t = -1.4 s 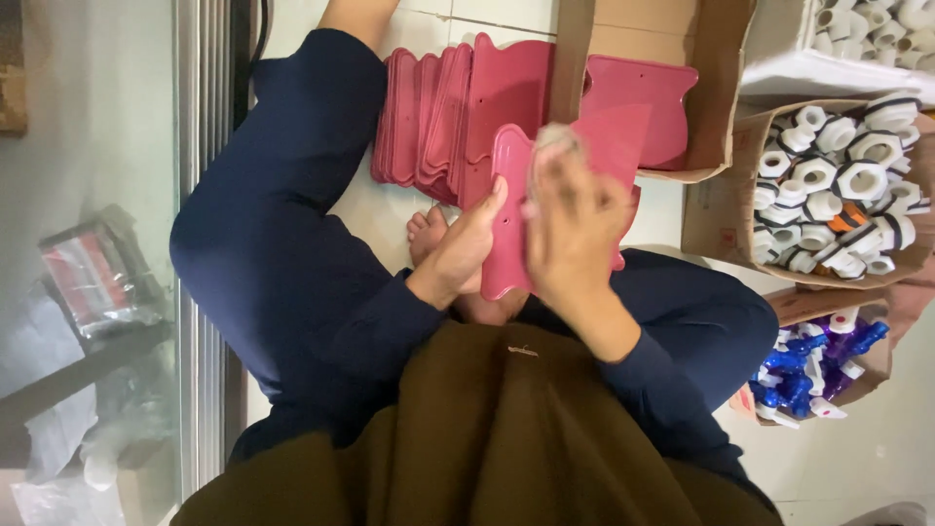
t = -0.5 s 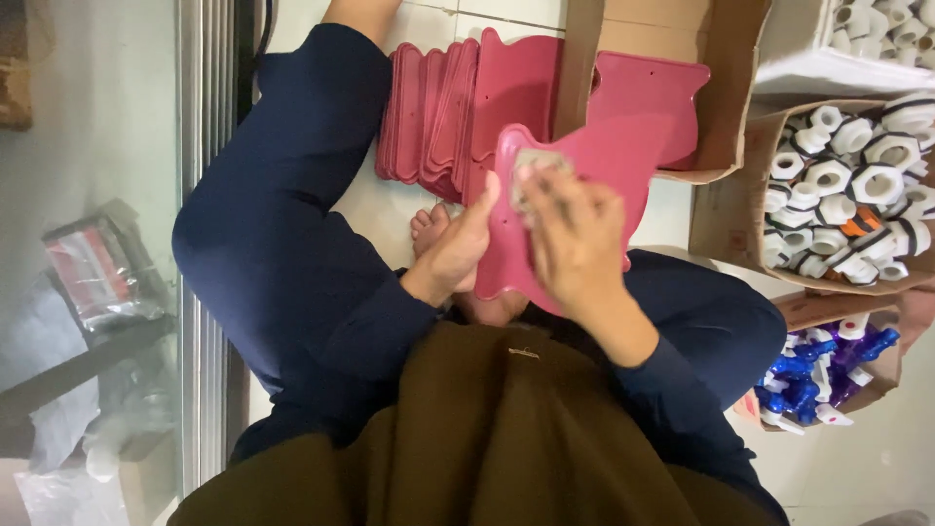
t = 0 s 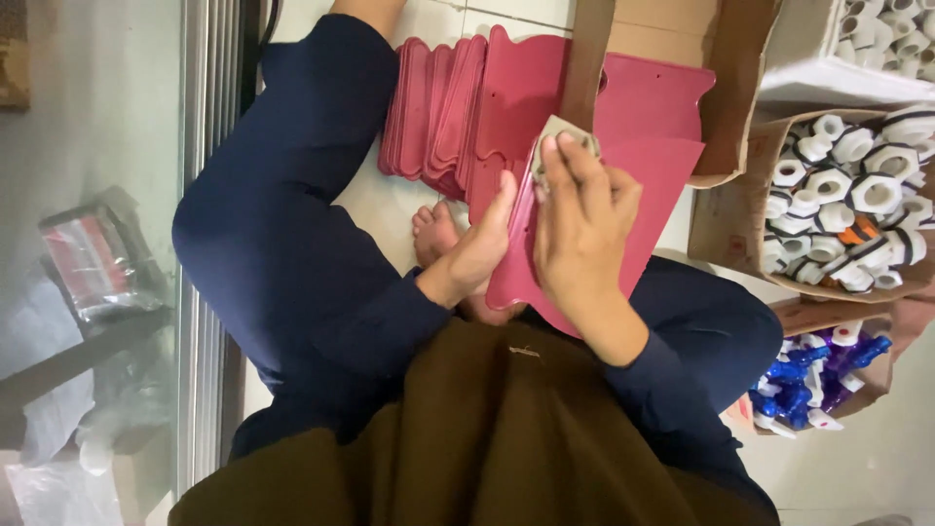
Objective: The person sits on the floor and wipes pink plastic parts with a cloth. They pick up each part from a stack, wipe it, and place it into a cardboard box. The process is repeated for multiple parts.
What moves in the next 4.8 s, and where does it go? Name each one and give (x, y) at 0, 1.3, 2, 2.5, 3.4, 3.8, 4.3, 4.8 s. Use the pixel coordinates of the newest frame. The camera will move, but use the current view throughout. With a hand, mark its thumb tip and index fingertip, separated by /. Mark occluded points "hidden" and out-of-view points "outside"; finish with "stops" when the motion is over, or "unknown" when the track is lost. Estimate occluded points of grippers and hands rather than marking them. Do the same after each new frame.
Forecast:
beige wiping cloth: (561, 146) (503, 233) (676, 342) (656, 292) (562, 173) (729, 189) (573, 148) (545, 192)
pink plastic plate: (592, 226) (536, 135) (650, 288) (595, 180) (590, 205) (584, 204) (593, 230) (555, 138)
left hand: (512, 161)/(561, 177) (457, 111)/(489, 129) (566, 317)/(615, 289) (509, 166)/(525, 159) (523, 189)/(544, 189) (513, 191)/(524, 183) (522, 192)/(543, 191) (470, 134)/(497, 127)
right hand: (544, 188)/(544, 147) (505, 269)/(494, 246) (693, 244)/(654, 243) (647, 222)/(646, 220) (549, 212)/(555, 176) (739, 161)/(759, 133) (554, 183)/(552, 157) (546, 221)/(540, 207)

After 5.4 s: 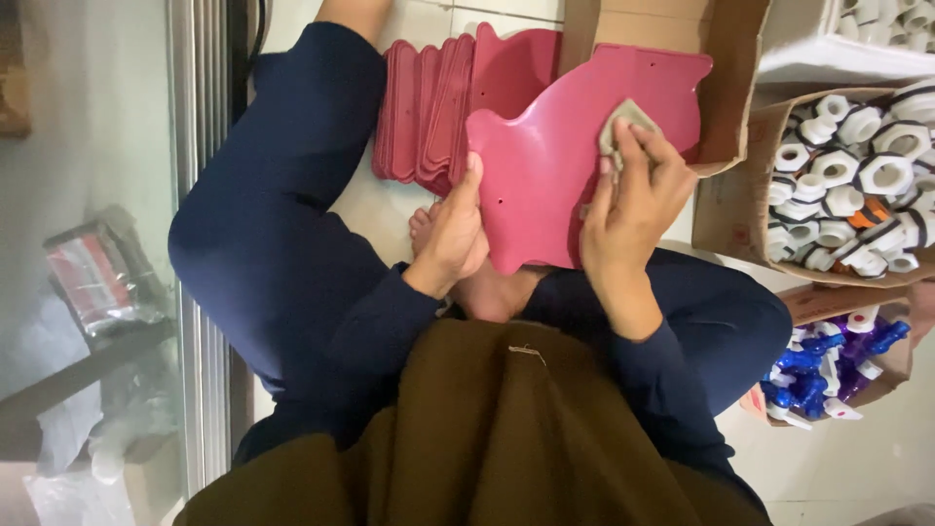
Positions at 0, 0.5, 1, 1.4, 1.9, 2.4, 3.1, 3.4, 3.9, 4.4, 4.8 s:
beige wiping cloth: (622, 131) (553, 200) (578, 260) hidden hidden hidden hidden hidden (553, 222) (576, 210) (560, 221)
pink plastic plate: (552, 168) (544, 135) (628, 142) (649, 131) (681, 104) (659, 64) (644, 82) (643, 79) (638, 107) stops
pink plastic plate: (583, 208) (583, 208) (583, 208) (583, 208) (583, 208) (583, 208) (583, 208) (583, 208) (586, 201) (563, 180) (561, 172)
left hand: (469, 162)/(486, 150) (443, 141)/(472, 136) (535, 225)/(561, 173) (564, 228)/(554, 160) (515, 180)/(504, 131) (515, 178)/(504, 130) (519, 180)/(507, 132) (518, 177)/(507, 130) (506, 164)/(488, 112) (532, 195)/(526, 153) (556, 269)/(562, 198)
right hand: (608, 164)/(609, 129) (552, 223)/(543, 205) (536, 246)/(564, 218) (746, 175)/(749, 177) (762, 69)/(751, 66) (711, 26)/(709, 55) (646, 91)/(666, 52) (648, 95)/(649, 46) (533, 252)/(545, 210) (560, 228)/(569, 210) (540, 218)/(557, 179)

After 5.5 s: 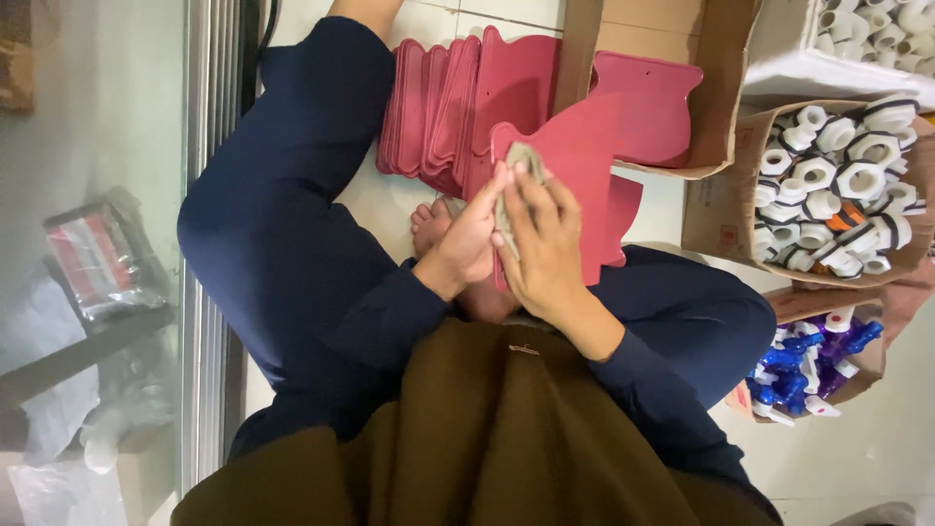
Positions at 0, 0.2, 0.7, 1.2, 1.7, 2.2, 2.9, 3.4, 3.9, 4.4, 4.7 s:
beige wiping cloth: (519, 175) (542, 156) (648, 132) (582, 142) (716, 129) (580, 137) (502, 164) (514, 183) (529, 194) (629, 225) (678, 306)
pink plastic plate: (558, 190) (556, 189) (552, 188) (570, 202) (574, 212) (577, 196) (567, 195) (536, 152) (520, 138) (493, 124) (634, 248)
left hand: (504, 160)/(549, 171) (504, 154)/(559, 172) (487, 139)/(549, 147) (506, 175)/(527, 163) (495, 178)/(441, 202) (503, 150)/(562, 162) (457, 168)/(507, 190) (459, 133)/(508, 133) (426, 115)/(490, 112) (421, 122)/(456, 115) (566, 311)/(620, 253)
right hand: (494, 229)/(505, 178) (527, 208)/(533, 161) (662, 147)/(650, 100) (553, 179)/(575, 131) (708, 131)/(722, 95) (559, 182)/(559, 149) (505, 210)/(495, 179) (515, 234)/(508, 209) (527, 219)/(521, 192) (632, 210)/(627, 193) (671, 213)/(620, 215)

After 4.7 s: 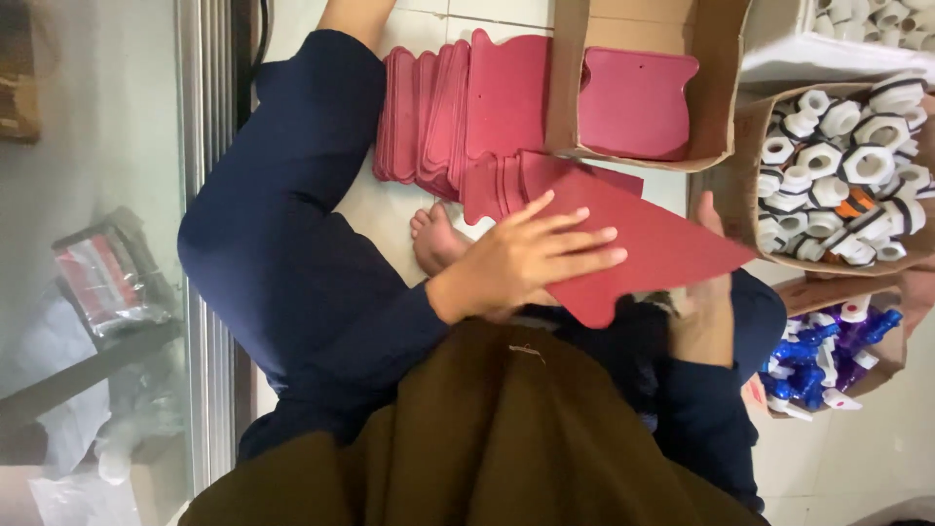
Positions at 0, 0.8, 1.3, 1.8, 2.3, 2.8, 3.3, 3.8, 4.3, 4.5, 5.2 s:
beige wiping cloth: (679, 301) (566, 183) (566, 149) (687, 136) (514, 163) (500, 177) (493, 213) (489, 224) (629, 227) (583, 253) hidden
pink plastic plate: (628, 245) (542, 155) (557, 185) (572, 202) (558, 177) (550, 171) (540, 148) (519, 135) (509, 129) (584, 168) (682, 122)
left hand: (561, 311)/(615, 251) (483, 159)/(461, 188) (489, 174)/(464, 185) (485, 187)/(446, 212) (500, 162)/(523, 165) (477, 160)/(483, 182) (454, 141)/(463, 180) (433, 138)/(444, 166) (455, 163)/(450, 155) (547, 230)/(565, 179) (529, 191)/(517, 136)
right hand: (669, 207)/(617, 211) (558, 209)/(585, 176) (561, 179)/(565, 148) (702, 115)/(696, 93) (512, 187)/(509, 161) (505, 207)/(493, 181) (486, 236)/(479, 216) (480, 251)/(474, 226) (629, 210)/(629, 196) (557, 233)/(575, 225) (723, 102)/(739, 92)

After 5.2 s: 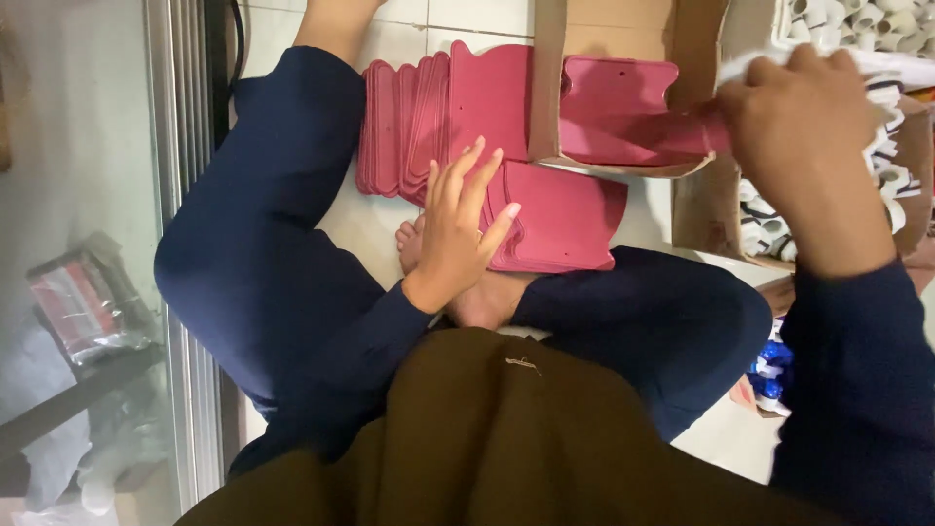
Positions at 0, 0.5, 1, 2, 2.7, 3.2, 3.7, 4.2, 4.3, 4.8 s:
beige wiping cloth: hidden hidden (601, 161) (547, 253) (512, 169) (510, 171) (636, 172) (523, 161) (492, 184) (605, 151)
pink plastic plate: (665, 134) (614, 112) stops
pink plastic plate: (564, 216) (564, 216) (564, 216) (520, 184) (524, 205) (535, 205) (529, 219) (537, 223) (543, 221) (534, 232)
left hand: (514, 207)/(500, 153) (509, 203)/(502, 159) (508, 200)/(502, 156) (546, 266)/(516, 176) (466, 163)/(522, 169) (474, 172)/(519, 189) (485, 164)/(526, 172) (485, 169)/(531, 179) (481, 174)/(529, 180) (490, 169)/(504, 184)
right hand: (705, 114)/(720, 103) (631, 74)/(635, 59) (583, 151)/(602, 148) (525, 247)/(536, 236) (490, 215)/(501, 165) (497, 213)/(496, 173) (644, 172)/(657, 131) (515, 200)/(514, 159) (489, 221)/(482, 186) (589, 168)/(597, 127)

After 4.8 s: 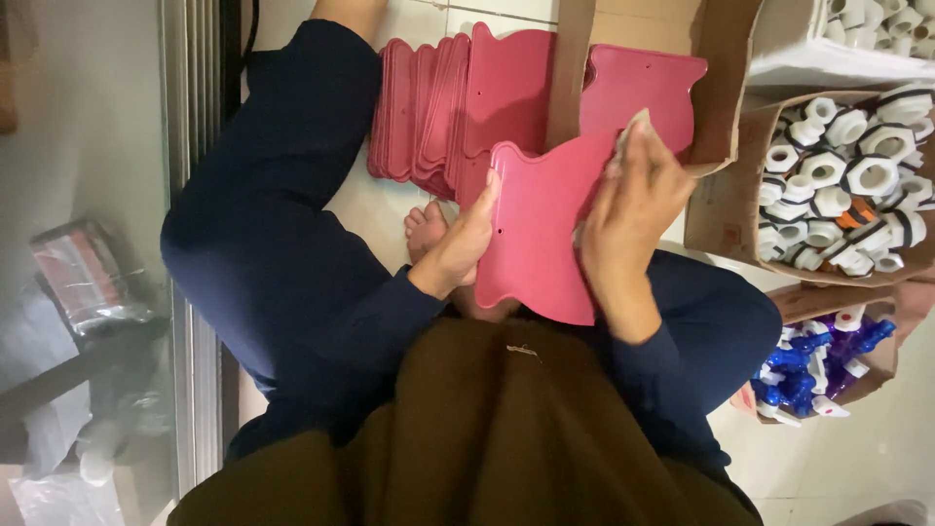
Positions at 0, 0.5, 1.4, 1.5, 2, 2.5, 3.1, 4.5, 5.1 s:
beige wiping cloth: (628, 146) (529, 161) (581, 160) (583, 164) (580, 185) (668, 310) (644, 246) (533, 191) (557, 164)
pink plastic plate: (548, 226) (554, 227) (520, 181) (521, 179) (495, 149) (606, 245) (543, 166) (547, 173) (537, 174)
left hand: (508, 159)/(519, 175) (492, 158)/(551, 181) (474, 124)/(519, 142) (481, 119)/(517, 142) (425, 115)/(474, 113) (563, 311)/(607, 265) (483, 174)/(496, 168) (508, 178)/(521, 175) (483, 158)/(469, 187)
right hand: (611, 164)/(622, 121) (516, 200)/(508, 165) (574, 185)/(573, 149) (568, 199)/(565, 165) (581, 208)/(574, 185) (667, 228)/(634, 225) (641, 194)/(652, 186) (562, 208)/(565, 183) (562, 207)/(577, 180)

